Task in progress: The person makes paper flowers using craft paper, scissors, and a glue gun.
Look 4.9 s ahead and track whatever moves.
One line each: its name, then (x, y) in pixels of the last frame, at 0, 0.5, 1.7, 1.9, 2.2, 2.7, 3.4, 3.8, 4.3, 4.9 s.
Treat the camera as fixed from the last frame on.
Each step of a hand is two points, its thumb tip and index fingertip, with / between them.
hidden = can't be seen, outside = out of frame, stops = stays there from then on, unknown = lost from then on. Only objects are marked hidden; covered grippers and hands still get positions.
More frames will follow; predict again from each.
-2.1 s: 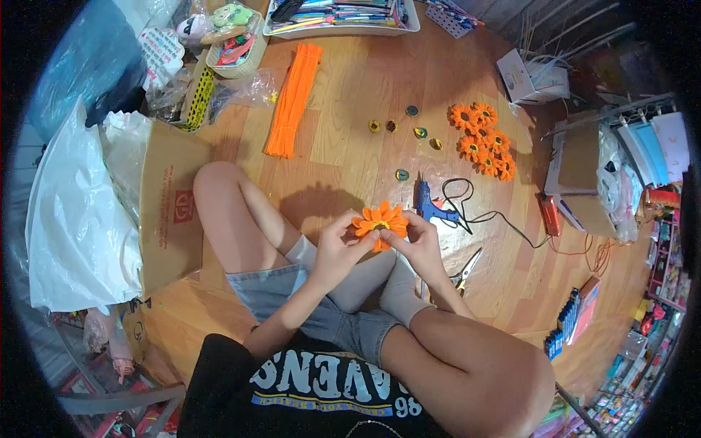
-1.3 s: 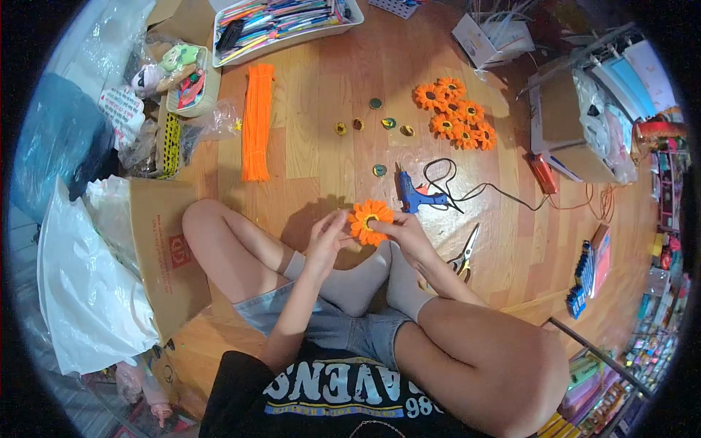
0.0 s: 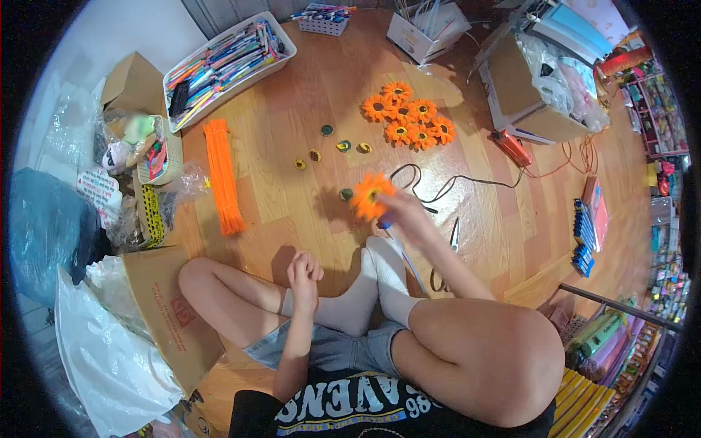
blue glue gun: (386, 222) (386, 222) (386, 208) (412, 171) (435, 141) (401, 161) (429, 201) stops
bundle of orange pipe cleaners: (223, 176) (223, 176) (223, 176) (223, 176) (223, 176) (223, 176) (223, 176) (223, 176) (224, 177) (301, 199)
orange flower: (373, 196) (444, 110) (438, 110) stops
left hand: (303, 253)/(308, 264) (333, 263)/(335, 260) (317, 255)/(317, 254) (318, 255)/(318, 255) (317, 258)/(317, 259) (313, 254)/(317, 249) (293, 257)/(295, 257) (238, 239)/(242, 234) (219, 184)/(208, 184) (309, 246)/(277, 235)
right hand: (379, 197)/(372, 191) (450, 111)/(456, 112) (419, 207)/(410, 196) (422, 196)/(421, 179) (420, 185)/(418, 176) (391, 207)/(388, 201) (442, 209)/(440, 194) (440, 210)/(442, 197) (365, 250)/(368, 251) (317, 256)/(313, 228)

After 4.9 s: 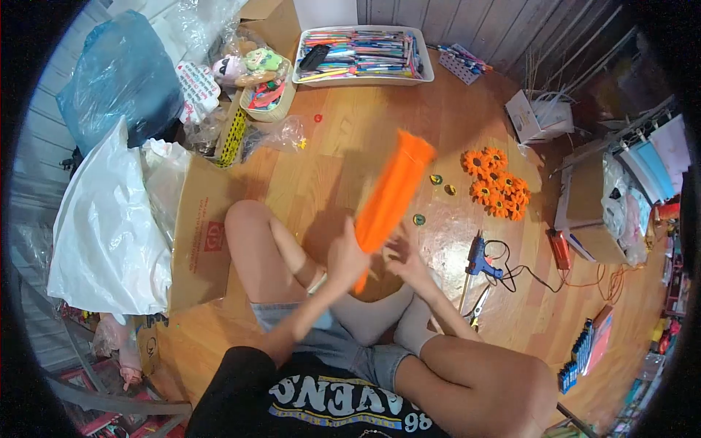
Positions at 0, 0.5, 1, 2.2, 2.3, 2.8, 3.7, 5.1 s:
bundle of orange pipe cleaners: (389, 203) (405, 289) (404, 285) (346, 190) (325, 173) (325, 163) (321, 165) (323, 172)
small green and yellow flower base: (450, 189) (450, 189) (450, 189) (450, 189) (450, 189) (449, 181) hidden (452, 235)
small green and yellow flower base: (436, 180) (436, 180) (436, 180) (436, 180) (436, 180) (437, 179) hidden (451, 235)
small green and yellow flower base: (418, 220) (418, 220) (418, 220) (418, 220) (418, 220) (418, 220) hidden (453, 234)
small green and yellow flower base: (428, 159) (428, 159) (428, 159) (428, 159) (428, 159) (428, 159) (428, 159) (459, 228)
small brown and yellow flower base: (410, 174) (410, 174) (410, 174) (410, 174) (410, 174) (410, 174) (405, 173) (451, 235)
small brown and yellow flower base: (395, 174) (395, 174) (395, 174) (395, 174) (395, 174) (395, 174) (398, 179) (451, 235)
left hand: (378, 244)/(355, 220) (386, 325)/(385, 299) (401, 280)/(404, 271) (369, 162)/(353, 149) (346, 150)/(330, 140) (344, 154)/(332, 140) (343, 155)/(328, 141) (408, 213)/(411, 204)
right hand: (384, 256)/(391, 231) (433, 245)/(429, 246) (430, 242)/(414, 238) (452, 225)/(458, 211) (453, 211)/(460, 196) (444, 180)/(448, 175) (403, 180)/(404, 168) (468, 222)/(458, 216)

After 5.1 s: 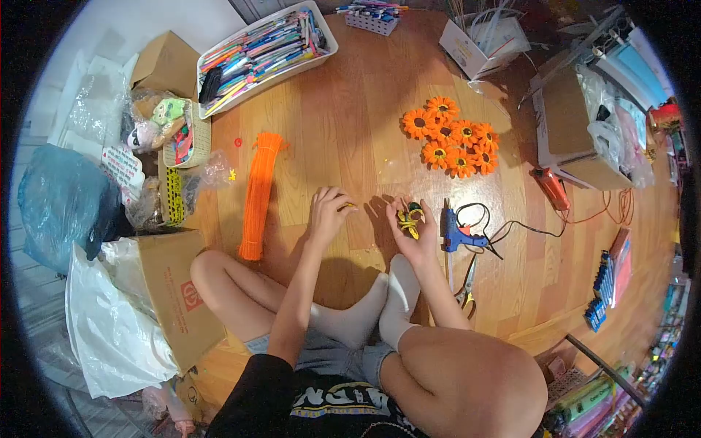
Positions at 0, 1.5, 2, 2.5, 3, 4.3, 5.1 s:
clear plastic bag of flower parts: (605, 137) (605, 137) (605, 137) (618, 128) (367, 209) (365, 222) (305, 10)
small green and yellow flower base: (410, 219) (423, 238) hidden hidden hidden hidden hidden
small green and yellow flower base: (410, 219) (424, 238) hidden hidden hidden hidden hidden
small green and yellow flower base: (410, 219) (423, 237) hidden hidden hidden hidden hidden
small green and yellow flower base: (414, 210) (423, 230) hidden hidden hidden hidden hidden
small brown and yellow flower base: (410, 219) (422, 237) hidden hidden hidden hidden hidden
small brown and yellow flower base: (410, 219) (422, 237) hidden hidden hidden hidden hidden
left hand: (355, 210)/(354, 199) (234, 175)/(232, 172) (264, 190)/(256, 172) (291, 172)/(279, 153) (366, 159)/(343, 139) (338, 241)/(347, 180) outside
right hand: (424, 200)/(409, 198) (429, 215)/(420, 220) (600, 158)/(603, 153) (638, 129)/(641, 128) (425, 180)/(431, 177) (379, 226)/(378, 210) (413, 155)/(439, 115)

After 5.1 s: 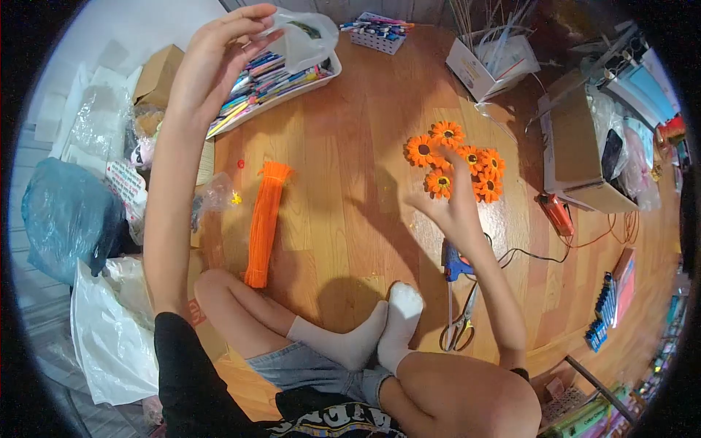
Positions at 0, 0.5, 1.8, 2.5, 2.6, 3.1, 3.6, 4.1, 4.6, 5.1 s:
bundle of orange pipe cleaners: (265, 223) (265, 223) (265, 223) (226, 189) (225, 190) (223, 198) stops
clear plastic bag of flower parts: (301, 38) (381, 262) (325, 306) (329, 256) (326, 252) (267, 186) (236, 148) stops
orange flower: (491, 162) (491, 162) (491, 162) (491, 162) (491, 162) (491, 162) (491, 162) (491, 162) (505, 171) (486, 161)
orange flower: (423, 150) (423, 150) (423, 150) (423, 150) (423, 150) (423, 150) (423, 150) (423, 150) (433, 123) (442, 124)
orange flower: (489, 185) (489, 185) (489, 185) (489, 185) (489, 185) (489, 185) (489, 185) (489, 185) (501, 175) (483, 163)
left hand: (255, 24)/(269, 13) (367, 217)/(423, 185) (310, 302)/(318, 292) (235, 199)/(221, 185) (236, 198)/(221, 183) (251, 194)/(246, 188) (224, 153)/(211, 151) (415, 148)/(398, 127) (433, 118)/(427, 123) (446, 123)/(435, 118)
right hand: (414, 195)/(442, 152) (374, 218)/(370, 219) (346, 282)/(329, 263) (351, 248)/(345, 244) (347, 247)/(343, 245) (340, 234)/(344, 205) (430, 208)/(445, 188) (487, 183)/(498, 180) (510, 172)/(510, 176) (489, 158)/(491, 151)

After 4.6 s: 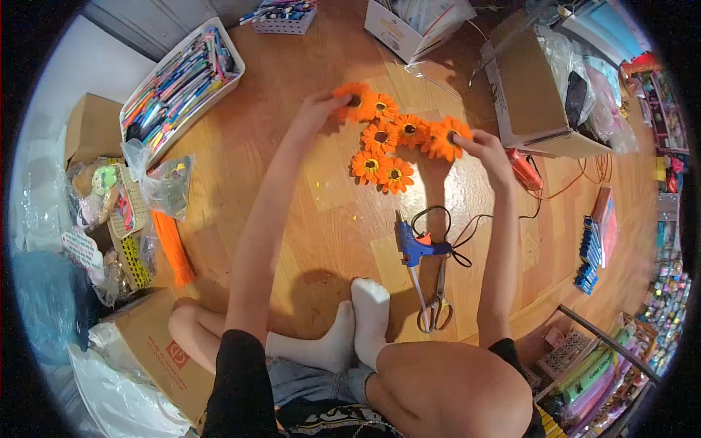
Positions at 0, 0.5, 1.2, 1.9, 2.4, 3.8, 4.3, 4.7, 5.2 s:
orange flower: (449, 138) (424, 127) (398, 169) (368, 131) (231, 182) (199, 258) (224, 274) (200, 211) hidden
orange flower: (354, 101) (366, 99) (367, 112) (281, 187) (186, 243) hidden hidden hidden hidden
orange flower: (381, 106) (372, 106) (371, 110) (286, 178) (188, 234) hidden hidden hidden hidden
orange flower: (380, 137) (380, 137) (370, 122) (290, 171) (190, 223) (201, 206) stops
orange flower: (410, 129) (412, 130) (396, 170) (368, 129) (239, 175) hidden hidden hidden hidden
orange flower: (370, 165) (370, 165) (370, 165) (354, 129) (238, 176) hidden hidden hidden hidden
orange flower: (395, 174) (395, 174) (391, 165) (361, 131) (229, 184) hidden hidden hidden hidden
orange flower: (445, 143) (422, 133) (399, 175) (371, 134) (243, 179) hidden hidden hidden hidden
left hand: (351, 96)/(348, 102) (368, 97)/(358, 93) (381, 130)/(371, 115) (282, 186)/(285, 171) (192, 243)/(189, 232) (193, 243)/(189, 234) (202, 259)/(191, 245) (223, 247)/(188, 231) (219, 236)/(193, 216)
right hand: (454, 138)/(457, 141) (427, 127)/(430, 116) (403, 165)/(407, 163) (367, 127)/(375, 115) (257, 187)/(239, 164) (206, 257)/(207, 240) (229, 268)/(226, 247) (211, 215)/(210, 199) (414, 244)/(408, 233)

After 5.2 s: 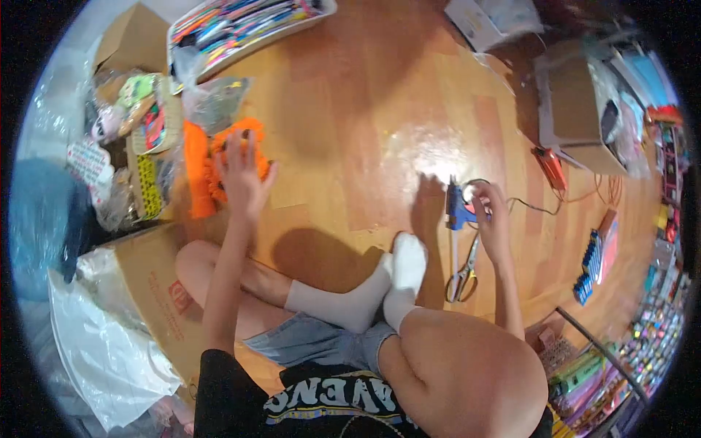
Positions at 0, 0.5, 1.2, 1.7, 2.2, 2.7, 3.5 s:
blue glue gun: (458, 208) (486, 183) (484, 140) (526, 124) stops
scissors: (466, 273) (466, 273) (466, 273) (466, 273) (466, 273) (465, 273) (517, 176)
left hand: (271, 162)/(250, 132) (396, 196)/(388, 182) (451, 211)/(447, 183) (421, 259)/(418, 257) (419, 268)/(411, 277) (411, 272)/(405, 276) (420, 269)/(422, 265)
right hand: (477, 201)/(473, 190) (484, 209)/(485, 199) (467, 182)/(453, 170) (522, 132)/(507, 124) (547, 202)/(540, 202) (446, 293)/(465, 289) (503, 194)/(521, 191)

